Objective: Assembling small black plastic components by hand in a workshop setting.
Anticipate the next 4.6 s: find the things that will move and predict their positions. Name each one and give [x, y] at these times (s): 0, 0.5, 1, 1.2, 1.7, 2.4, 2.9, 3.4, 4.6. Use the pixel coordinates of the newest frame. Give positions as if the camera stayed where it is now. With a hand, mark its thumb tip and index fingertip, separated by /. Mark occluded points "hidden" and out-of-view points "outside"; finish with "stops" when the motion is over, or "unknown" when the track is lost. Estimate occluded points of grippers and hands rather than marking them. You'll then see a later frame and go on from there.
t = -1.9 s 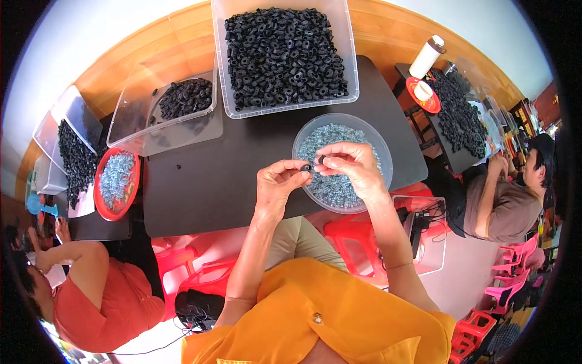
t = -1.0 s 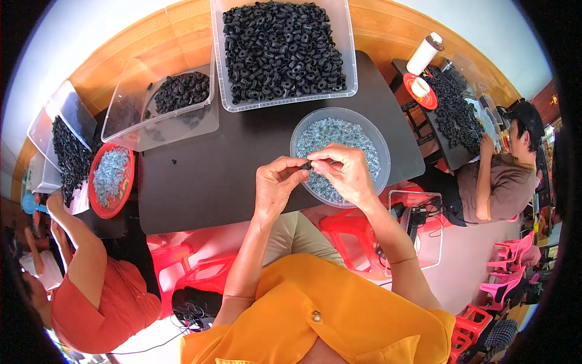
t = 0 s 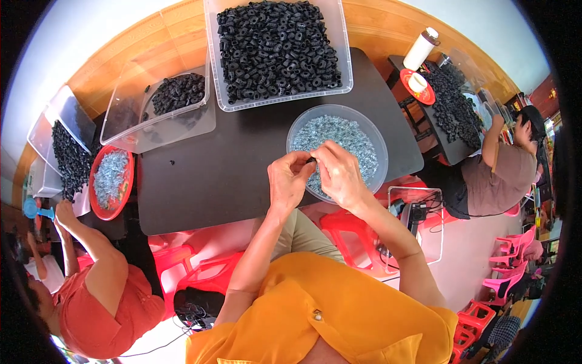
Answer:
small black plastic ring: [311, 160] hidden hidden hidden [145, 82] hidden hidden hidden hidden
small black plastic ring: hidden hidden hidden hidden hidden hidden [309, 98] [316, 154] [305, 159]
left hand: [310, 163]/[310, 157] [307, 164]/[306, 159] [307, 166]/[309, 162] [306, 169]/[308, 164] [158, 86]/[153, 78] [309, 68]/[304, 61] [306, 97]/[304, 91] [316, 157]/[316, 149] [304, 163]/[302, 157]
right hand: [321, 164]/[316, 155] [314, 173]/[304, 155] [314, 173]/[306, 163] [313, 176]/[304, 166] [327, 166]/[329, 154] [344, 150]/[344, 145] [338, 146]/[336, 141] [339, 144]/[335, 140] [324, 119]/[323, 114]

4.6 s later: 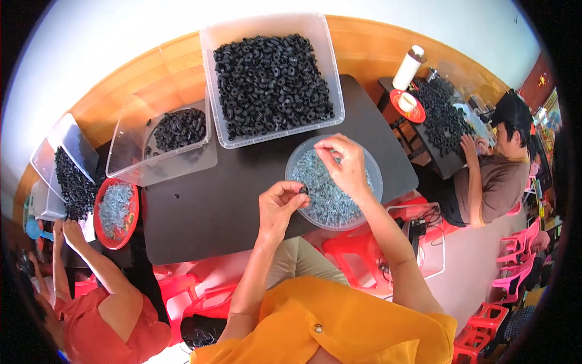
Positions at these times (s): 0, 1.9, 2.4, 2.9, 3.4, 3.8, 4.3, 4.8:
small black plastic ring: [304, 190] [279, 191] [280, 191] [279, 192] [277, 197] [292, 205] [306, 208] [302, 208]
left hand: [302, 194]/[301, 188] [279, 195]/[277, 188] [281, 196]/[278, 188] [279, 196]/[277, 188] [277, 202]/[275, 194] [291, 209]/[288, 201] [305, 214]/[303, 203] [302, 211]/[300, 204]
right hand: [319, 151]/[317, 146] [268, 90]/[263, 89] [270, 91]/[268, 87] [273, 92]/[272, 89] [274, 106]/[273, 102] [305, 197]/[298, 192] [315, 205]/[312, 200] [310, 204]/[309, 203]

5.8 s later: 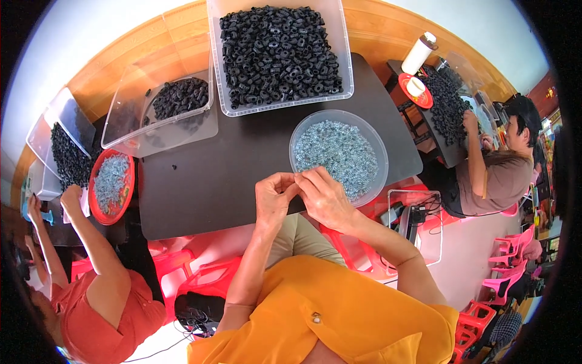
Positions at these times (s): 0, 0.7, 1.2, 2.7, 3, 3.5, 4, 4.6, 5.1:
small black plastic ring: hidden hidden hidden [289, 152] [292, 154] [296, 161] [278, 166] [275, 174] [272, 176]
left hand: [299, 182]/[297, 177] [185, 90]/[176, 77] [280, 96]/[281, 87] [282, 146]/[290, 141] [287, 152]/[292, 148] [295, 164]/[293, 156] [277, 169]/[275, 163] [273, 176]/[272, 170] [271, 179]/[269, 172]
right hand: [305, 192]/[298, 176] [363, 168]/[363, 162] [327, 148]/[324, 145] [315, 151]/[314, 146] [313, 153]/[311, 147] [307, 160]/[305, 156] [325, 271]/[312, 268] [322, 296]/[321, 298] [300, 237]/[285, 236]

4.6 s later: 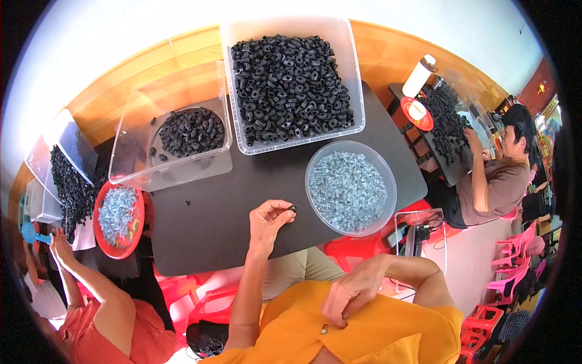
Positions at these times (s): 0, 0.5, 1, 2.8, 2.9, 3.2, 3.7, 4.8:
right hand: [348, 322]/[346, 323] [334, 276]/[320, 277] [365, 98]/[363, 94] [337, 86]/[332, 83] [335, 86]/[331, 83] [306, 84]/[305, 76] [282, 91]/[277, 85] [296, 84]/[290, 82]

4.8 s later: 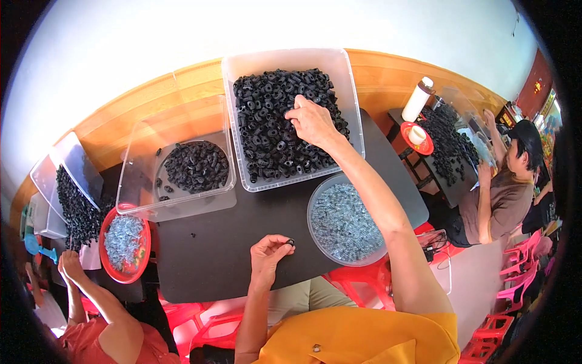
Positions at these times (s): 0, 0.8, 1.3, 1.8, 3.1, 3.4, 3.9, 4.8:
small black plastic ring: [291, 242] [290, 242] [290, 241] [288, 239] [320, 254] [316, 253] hidden hidden
left hand: [288, 246]/[287, 240] [289, 245]/[287, 241] [288, 243]/[287, 239] [285, 241]/[285, 236] [319, 258]/[318, 249] [315, 256]/[314, 248] [317, 252]/[314, 247] [168, 171]/[158, 161]
right hand: [296, 120]/[290, 117] [300, 119]/[298, 116] [297, 118]/[293, 115] [313, 119]/[307, 117] [330, 250]/[327, 248] [327, 249]/[325, 247] [323, 258]/[319, 245] [365, 238]/[365, 234]

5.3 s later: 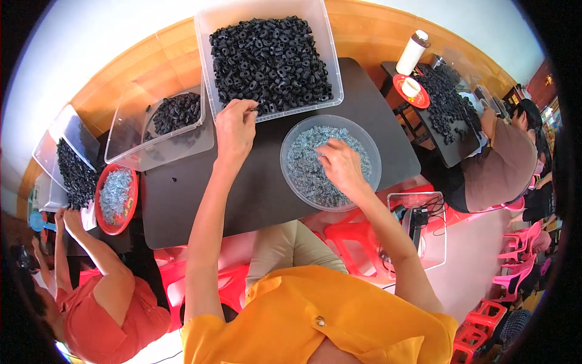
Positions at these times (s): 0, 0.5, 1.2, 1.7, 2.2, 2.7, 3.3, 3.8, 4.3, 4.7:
small black plastic ring: hidden hidden hidden [293, 163] [276, 181] [282, 188] [276, 189] [267, 186] stops
left hand: [252, 111]/[254, 104] [262, 103]/[260, 96] [253, 100]/[258, 92] [285, 164]/[291, 154] [279, 185]/[278, 174] [283, 192]/[281, 183] [279, 194]/[274, 184] [269, 190]/[264, 182] unknown
right hand: [324, 157]/[324, 154] [321, 154]/[322, 153] [330, 151]/[327, 148] [301, 167]/[298, 160] [299, 177]/[294, 173] [290, 186]/[291, 180] [286, 193]/[282, 187] [286, 144]/[283, 140] [279, 64]/[279, 62] [278, 64]/[279, 62]

